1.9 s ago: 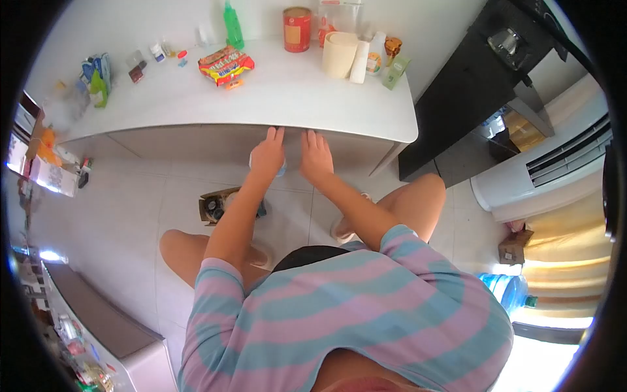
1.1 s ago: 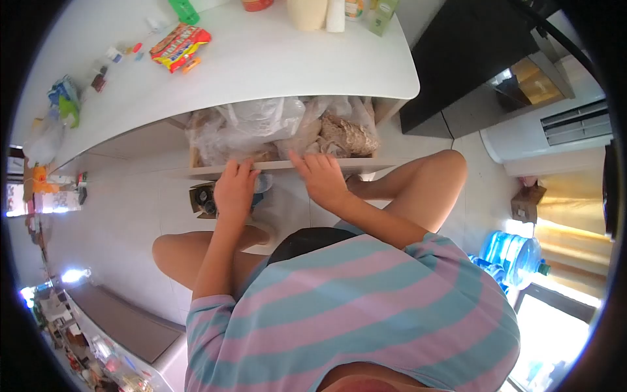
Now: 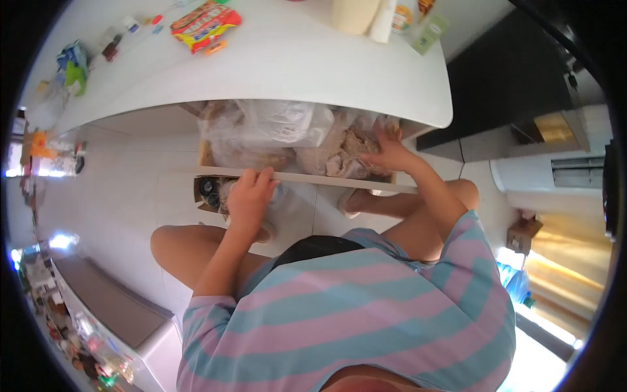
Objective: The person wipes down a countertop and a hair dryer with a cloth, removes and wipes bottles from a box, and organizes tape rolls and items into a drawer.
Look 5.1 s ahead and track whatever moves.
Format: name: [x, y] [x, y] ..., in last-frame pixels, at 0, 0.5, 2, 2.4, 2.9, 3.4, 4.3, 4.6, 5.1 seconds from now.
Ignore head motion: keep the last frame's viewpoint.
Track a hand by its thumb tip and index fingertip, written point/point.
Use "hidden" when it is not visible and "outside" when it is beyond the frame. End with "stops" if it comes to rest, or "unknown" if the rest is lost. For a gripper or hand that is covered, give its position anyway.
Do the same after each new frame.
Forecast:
wooden drawer with taupe front: [299, 157] [287, 157] stops
blue and white cloth: [273, 196] [231, 189] [234, 194] stops
clear plastic bag of snacks: [240, 142] [240, 142] [260, 134] [252, 135] [258, 134] [267, 134] [218, 118] [241, 106] [243, 106]
left hand: [275, 184]/[270, 171] [272, 180]/[267, 168] [276, 188]/[269, 178] [274, 188]/[268, 179] [274, 189]/[267, 180] [274, 189]/[267, 178] [274, 190]/[263, 186] stops
right hand: [364, 158]/[374, 122] [337, 145]/[340, 132] [280, 165]/[272, 154] [271, 161]/[255, 149] [283, 159]/[265, 151] [301, 167]/[300, 161] [193, 71]/[186, 66] [204, 48]/[198, 42] [207, 46]/[200, 42]

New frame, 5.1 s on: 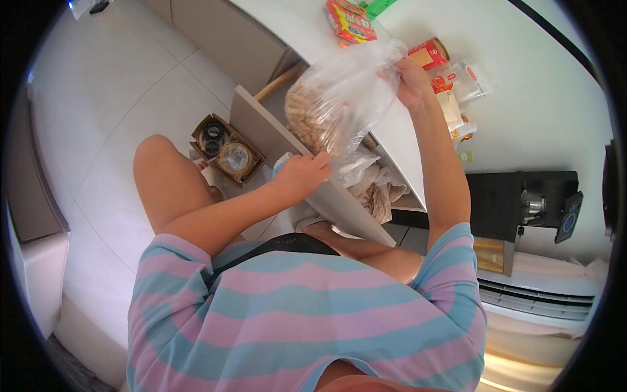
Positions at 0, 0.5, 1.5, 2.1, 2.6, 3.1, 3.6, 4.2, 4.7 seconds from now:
blue and white cloth: [282, 164] [316, 188] [323, 181] [324, 174] [271, 168] [296, 232] [297, 235] [296, 178] [290, 190]
clear plastic bag of snacks: [335, 103] [331, 66] outside [441, 6] [376, 85] [343, 144] [366, 194] [301, 102] [290, 106]
left hand: [323, 182]/[321, 172] [328, 179]/[324, 159] [339, 154]/[328, 99] [337, 144]/[317, 82] [266, 81]/[295, 68] [319, 124]/[347, 132] [352, 172]/[375, 204] [299, 113]/[304, 118] [298, 134]/[303, 140]
right hand: [389, 58]/[382, 48] [397, 45]/[381, 20] unknown

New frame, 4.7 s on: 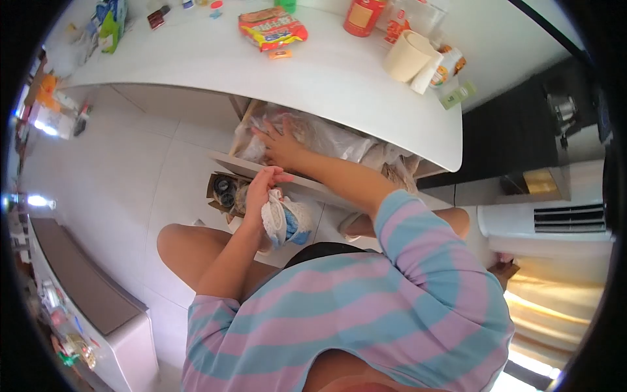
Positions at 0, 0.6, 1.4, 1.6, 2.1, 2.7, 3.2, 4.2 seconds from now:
wooden drawer with taupe front: [318, 165] [318, 165] [318, 165] [318, 165] [331, 166] [331, 145] [315, 137] [315, 137]
blue and white cloth: [286, 220] [284, 222] [287, 223] [291, 222] [289, 219] [310, 180] [335, 177] [310, 75]
left hand: [268, 168]/[278, 169] [269, 168]/[277, 181] [279, 167]/[286, 180] [285, 165]/[293, 178] [278, 165]/[287, 174] [311, 141]/[306, 138] [322, 136]/[319, 131] [251, 53]/[243, 53]
right hand: [270, 163]/[268, 155] [259, 156]/[248, 142] [365, 178]/[372, 152] [356, 167]/[362, 140] [385, 206]/[390, 188] [382, 186]/[384, 171] [363, 180]/[370, 151] [301, 78]/[297, 58]

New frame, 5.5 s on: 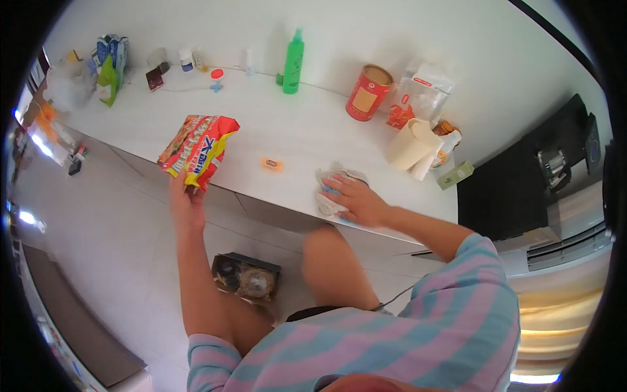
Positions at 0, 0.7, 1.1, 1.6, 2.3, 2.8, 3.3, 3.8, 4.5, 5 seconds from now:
blue and white cloth: [340, 193] [332, 165] [370, 228] [388, 213] [358, 203] [341, 104] [335, 116] [343, 103] [341, 103] [335, 108]
red instant noodle packet: [199, 149] [220, 138] [279, 143] [330, 170] [239, 146] [221, 153] [225, 155] [235, 151] [245, 157] [238, 164]
left hand: [181, 170]/[183, 164] [202, 165]/[204, 156] [253, 174]/[251, 163] [313, 209]/[315, 199] [212, 162]/[222, 150] [189, 165]/[201, 154] [193, 169]/[204, 158] [201, 163]/[211, 154] [207, 167]/[217, 158] [202, 171]/[211, 161]
right hand: [337, 212]/[323, 192] [330, 180]/[322, 157] [363, 238]/[374, 192] [357, 183]/[353, 167] [341, 219]/[340, 190] [318, 84]/[323, 81] [314, 117]/[320, 111] [319, 97]/[324, 99] [318, 99]/[324, 99] [309, 109]/[319, 102]

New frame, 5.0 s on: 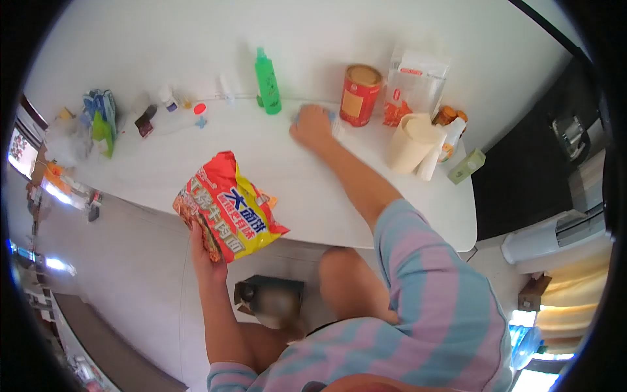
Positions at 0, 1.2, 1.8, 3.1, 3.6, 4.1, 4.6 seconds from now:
blue and white cloth: [323, 120] [315, 118] [320, 179] [364, 225] [317, 127] [384, 231] [445, 247]
red instant noodle packet: [227, 208] [156, 198] [154, 199] [295, 155] [239, 181] [314, 154] [324, 151]
left hand: [194, 223]/[203, 209] [155, 238]/[151, 218] [155, 235]/[152, 218] [282, 175]/[285, 165] [226, 217]/[229, 200] [312, 161]/[306, 155] [284, 194]/[280, 187]
right hand: [296, 127]/[305, 116] [303, 125]/[307, 111] [315, 192]/[305, 171] [351, 251]/[340, 231] [294, 133]/[293, 122] [380, 256]/[366, 234] [436, 255]/[427, 247]

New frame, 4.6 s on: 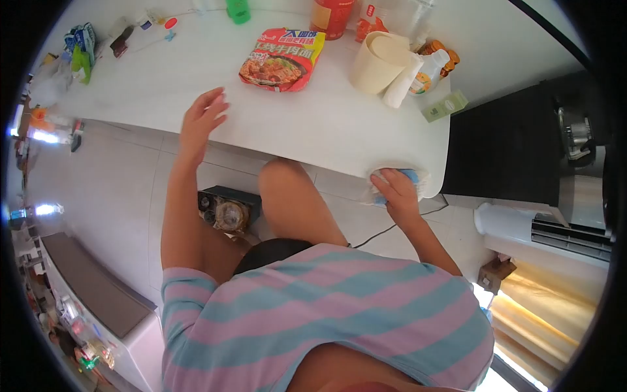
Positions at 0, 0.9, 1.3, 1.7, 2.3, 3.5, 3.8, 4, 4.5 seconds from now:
blue and white cloth: [398, 184] [289, 137] [412, 186] [396, 138] [320, 113] stops
small orange snack packet: hidden hidden [288, 116] [314, 145] [198, 216] [218, 328] [228, 330] [220, 317] [264, 304]
gray hair dryer: hidden hidden hidden hidden hidden [228, 344] [238, 322] [229, 315] [282, 234]
left hand: [220, 97]/[222, 91] [237, 104]/[233, 97] [298, 121]/[297, 114] [303, 133]/[320, 132] [161, 218]/[194, 200] [229, 330]/[231, 323] [242, 336]/[232, 326] [231, 325]/[220, 311] [263, 299]/[270, 292]
right hand: [387, 191]/[376, 178] [284, 150]/[265, 130] [403, 196]/[408, 174] [392, 136]/[399, 122] [291, 211]/[291, 183] [276, 273]/[278, 272] [248, 277]/[251, 281] [259, 272]/[259, 275] [310, 314]/[285, 277]

